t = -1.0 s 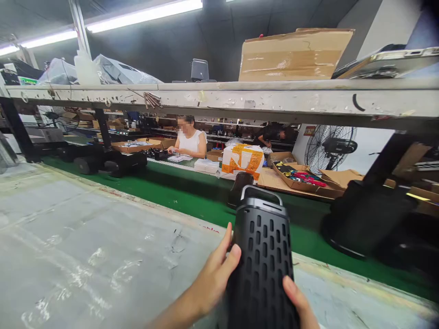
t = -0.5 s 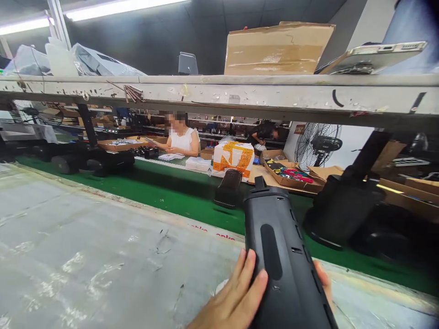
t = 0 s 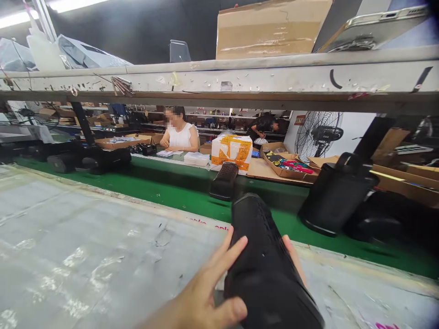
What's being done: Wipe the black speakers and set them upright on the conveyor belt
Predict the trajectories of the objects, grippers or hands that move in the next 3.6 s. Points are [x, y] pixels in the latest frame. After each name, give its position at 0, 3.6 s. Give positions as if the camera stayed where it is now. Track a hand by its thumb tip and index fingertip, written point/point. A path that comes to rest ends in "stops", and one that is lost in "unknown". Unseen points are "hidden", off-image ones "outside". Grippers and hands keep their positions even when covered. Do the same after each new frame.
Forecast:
black speaker with handle: [268, 265] [243, 206]
left hand: [246, 306]/[243, 242] [222, 278]/[232, 246]

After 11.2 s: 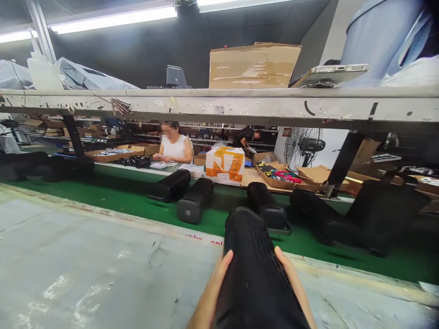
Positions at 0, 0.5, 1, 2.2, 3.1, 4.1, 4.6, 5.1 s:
black speaker with handle: [255, 274] [255, 271] [255, 269] [247, 291] [249, 292] [232, 274] [212, 212] [208, 198]
left hand: [228, 276]/[235, 250] outside/[233, 264] outside/[233, 260] outside/[264, 311] outside/[263, 323] outside/[242, 297] [210, 224]/[212, 215] [238, 216]/[238, 208]
right hand: [275, 255]/[265, 249] [271, 249]/[250, 249] [274, 252]/[257, 261] [262, 273]/[268, 261] [259, 277]/[262, 259] [252, 254]/[230, 259] [236, 276]/[226, 277] [234, 282]/[224, 287]

